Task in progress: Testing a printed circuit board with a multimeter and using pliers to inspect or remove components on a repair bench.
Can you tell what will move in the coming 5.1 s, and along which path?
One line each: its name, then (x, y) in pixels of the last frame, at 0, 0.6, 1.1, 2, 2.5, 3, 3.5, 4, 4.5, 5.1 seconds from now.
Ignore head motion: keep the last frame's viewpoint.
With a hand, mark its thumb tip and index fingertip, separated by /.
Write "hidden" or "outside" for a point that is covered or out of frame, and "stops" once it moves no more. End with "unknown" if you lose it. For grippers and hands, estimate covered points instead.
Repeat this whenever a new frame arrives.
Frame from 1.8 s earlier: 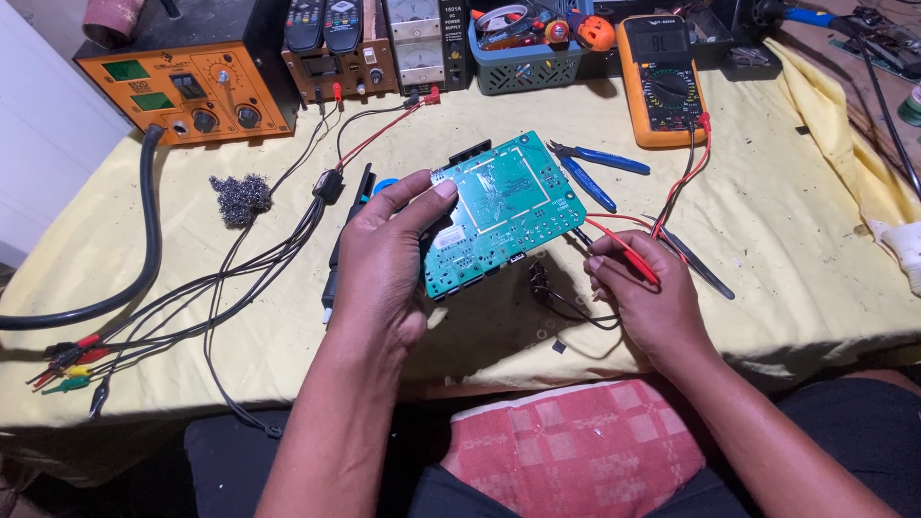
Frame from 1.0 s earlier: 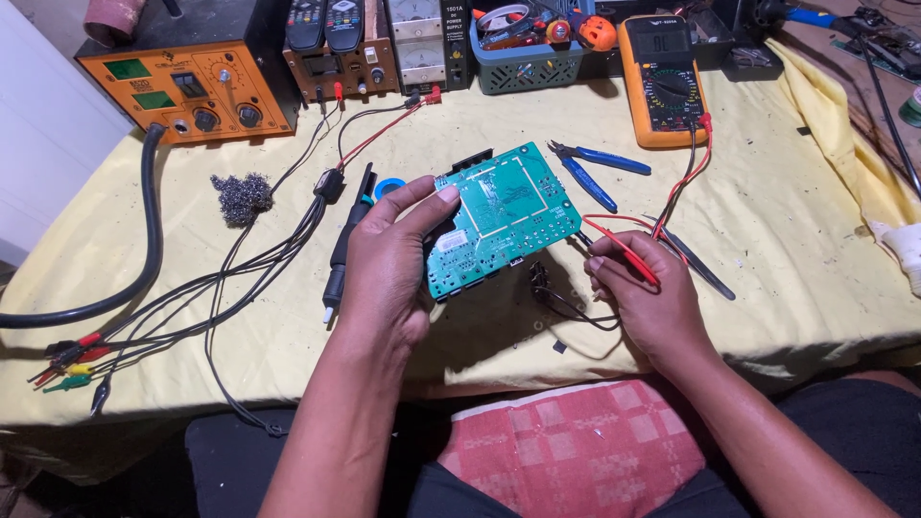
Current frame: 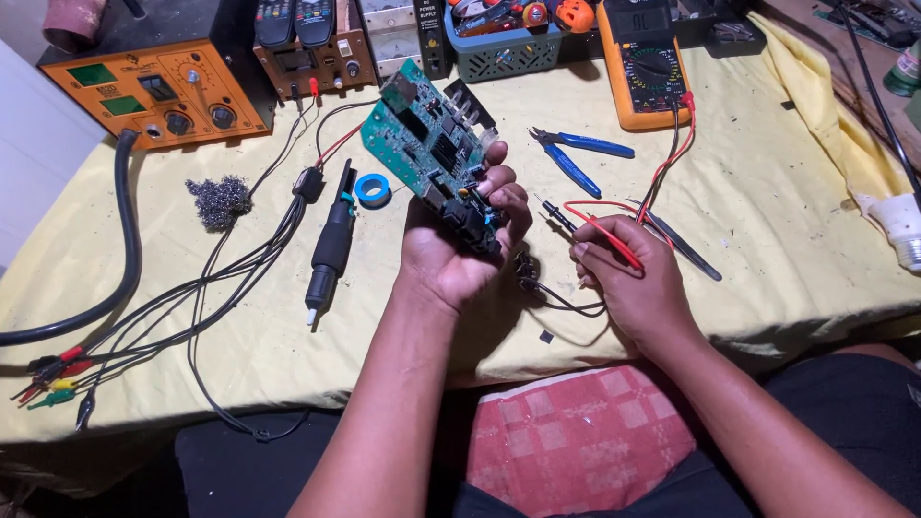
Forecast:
green circuit board: (430, 155) (415, 174) (441, 146) (473, 214) (473, 223) (470, 223) (464, 229) stops
black multimeter probe: (566, 223) (564, 223) (562, 223) (564, 222) (564, 223) (564, 222) (558, 225) (560, 239) (413, 230) (344, 256)
left hand: (469, 163)/(502, 146) (457, 164)/(493, 165) (465, 176)/(502, 161) (422, 184)/(432, 202) (428, 206)/(430, 214) (439, 227)/(428, 221) (455, 226)/(453, 200) (546, 256)/(556, 223) (440, 206)/(442, 197) (370, 237)/(377, 226)
right hand: (576, 250)/(576, 236) (574, 249)/(575, 237) (575, 252)/(573, 237) (575, 249)/(575, 236) (575, 249)/(574, 237) (575, 251)/(574, 236) (573, 249)/(573, 234) (572, 257)/(576, 241) (617, 222)/(583, 228) (609, 225)/(579, 228)

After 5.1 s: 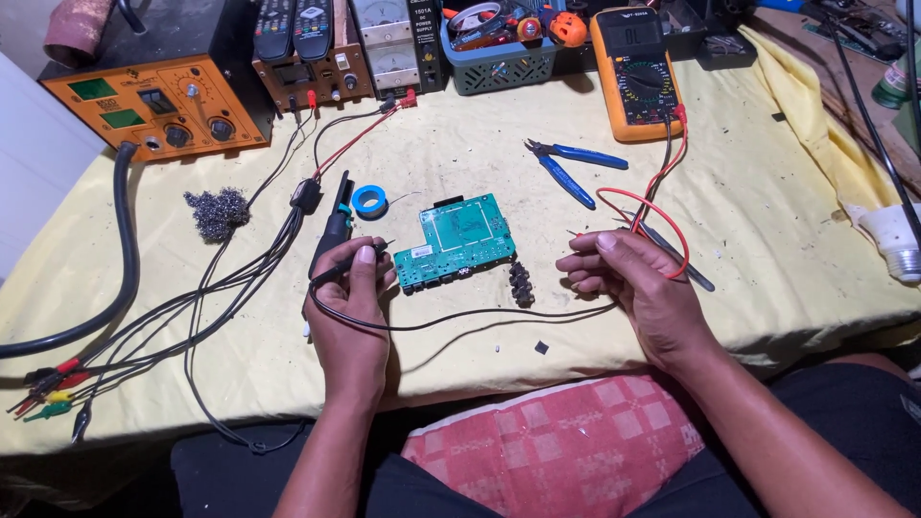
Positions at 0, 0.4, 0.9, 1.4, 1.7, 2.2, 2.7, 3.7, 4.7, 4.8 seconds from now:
red multimeter probe: (619, 249) (632, 259) (617, 253) (616, 253) (620, 254) (576, 223) (572, 229) (569, 230) stops
black multimeter probe: (340, 268) (345, 278) (343, 292) stops
left hand: (365, 249)/(373, 238) (375, 261)/(371, 248) (378, 276)/(383, 261) (384, 277)/(391, 263) (382, 278)/(391, 266) (383, 281)/(390, 268) (380, 278)/(394, 273) stops
right hand: (601, 237)/(572, 240) (593, 247)/(571, 240) (618, 226)/(580, 226) (612, 229)/(579, 227) (591, 243)/(573, 228) (543, 212)/(536, 201) (540, 226)/(531, 213) (546, 215)/(526, 215) (538, 231)/(539, 233) (537, 233)/(536, 230)

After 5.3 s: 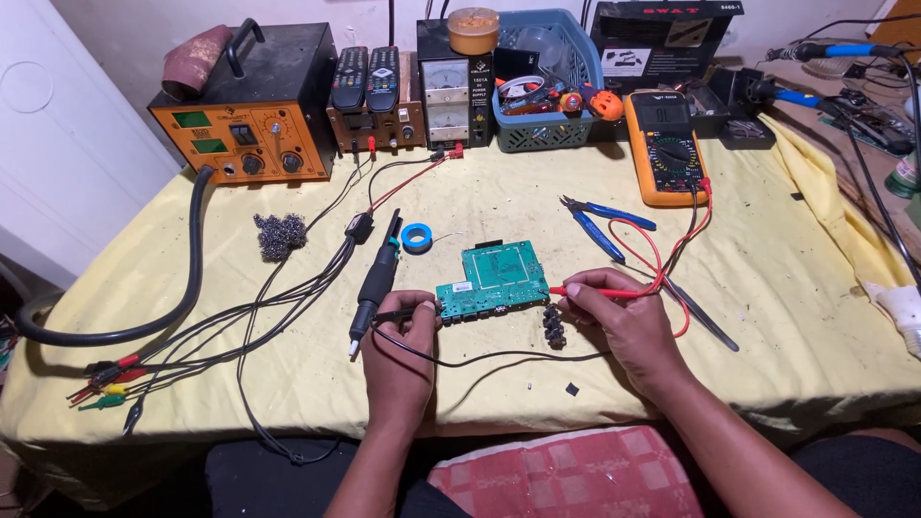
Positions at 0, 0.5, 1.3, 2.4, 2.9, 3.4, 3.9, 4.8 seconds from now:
right hand: (570, 289)/(569, 287) (565, 283)/(559, 268) stops

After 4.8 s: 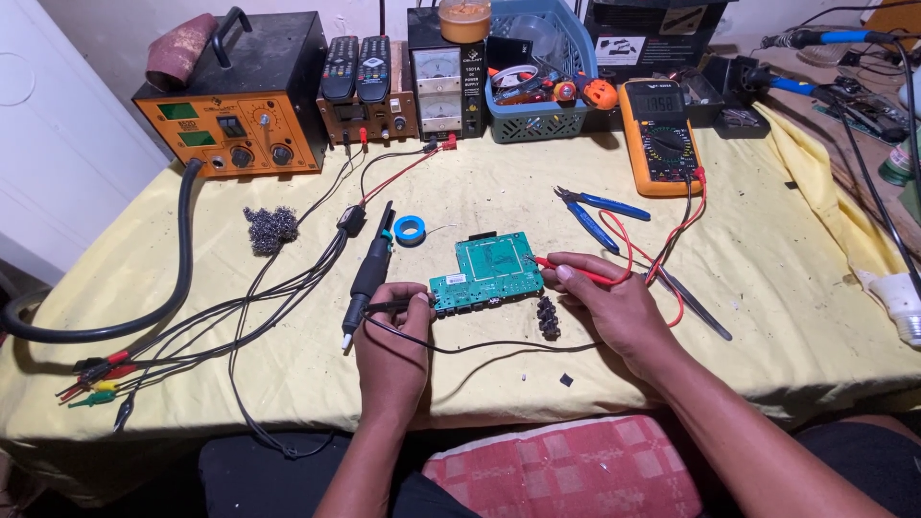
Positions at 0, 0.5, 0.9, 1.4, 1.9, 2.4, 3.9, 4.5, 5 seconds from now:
red multimeter probe: (576, 270) (577, 271) (578, 272) (577, 272) (580, 271) (578, 273) (588, 270) (603, 281) (651, 279)
black multimeter probe: (387, 307) (387, 306) (388, 306) (387, 307) (388, 306) (388, 306) (387, 308) (554, 310) (630, 292)
left hand: (420, 300)/(426, 294) (421, 300)/(427, 294) (420, 299)/(427, 292) (420, 300)/(427, 293) (420, 300)/(426, 294) (420, 300)/(427, 294) (419, 299)/(424, 293) (533, 306)/(565, 241) (587, 340)/(631, 256)
right hand: (555, 271)/(547, 255) (557, 268)/(550, 254) (558, 270)/(549, 255) (556, 270)/(547, 255) (559, 270)/(551, 255) (558, 272)/(549, 257) (569, 266)/(563, 251) (589, 276)/(569, 289) (629, 314)/(609, 297)

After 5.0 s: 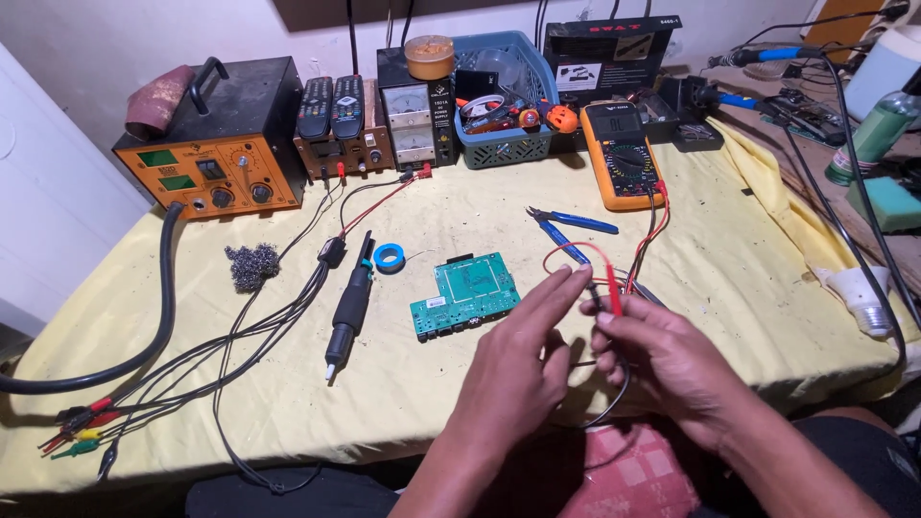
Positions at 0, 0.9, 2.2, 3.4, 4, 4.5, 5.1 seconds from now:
green circuit board: (468, 295) (474, 293) (454, 289) (458, 290) (460, 277) stops
red multimeter probe: (613, 289) (688, 276) stops
black multimeter probe: (596, 302) (690, 287) stops
black connector block: (523, 334) (523, 334) (533, 298) (487, 269) (492, 262) (500, 267) (498, 270)
left hand: (557, 351)/(590, 269) (479, 326)/(446, 273) (432, 283)/(456, 294) (439, 293)/(451, 278) (480, 305)/(454, 269) (486, 312)/(460, 272) (486, 312)/(462, 274)
right hand: (597, 324)/(579, 309) (725, 271)/(712, 249) (510, 327)/(526, 281) (482, 273)/(478, 242) (477, 267)/(485, 238) (487, 276)/(495, 249) (485, 280)/(493, 252)

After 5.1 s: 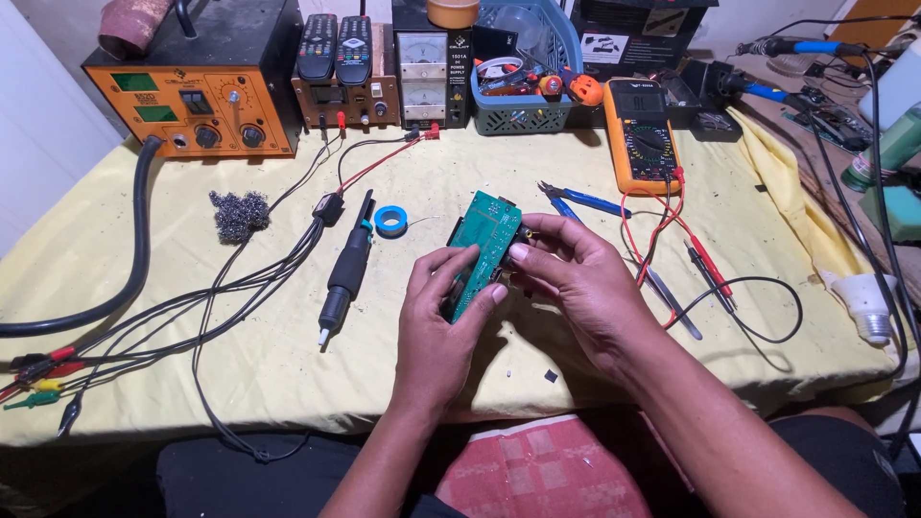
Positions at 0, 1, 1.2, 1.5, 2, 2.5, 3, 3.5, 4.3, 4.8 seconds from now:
green circuit board: (484, 252) (483, 237) (486, 234) (485, 235) (483, 236) (493, 251) (498, 276) (502, 275) stops
black connector block: (520, 243) (522, 259) (525, 260) (526, 262) (528, 260) (527, 243) (515, 235) stops
left hand: (504, 287)/(479, 244) (506, 288)/(481, 243) (506, 290)/(483, 246) (506, 289)/(485, 246) (504, 291)/(484, 247) (510, 290)/(489, 238) (485, 279)/(496, 251) (494, 279)/(497, 251) (500, 281)/(500, 254) (507, 281)/(504, 251)
right hand: (506, 253)/(513, 224) (523, 255)/(525, 224) (527, 257)/(527, 224) (530, 257)/(530, 226) (533, 258)/(534, 228) (517, 248)/(523, 214) (498, 245)/(500, 221) (517, 234)/(513, 220) (513, 231)/(512, 220) (507, 235)/(516, 222)

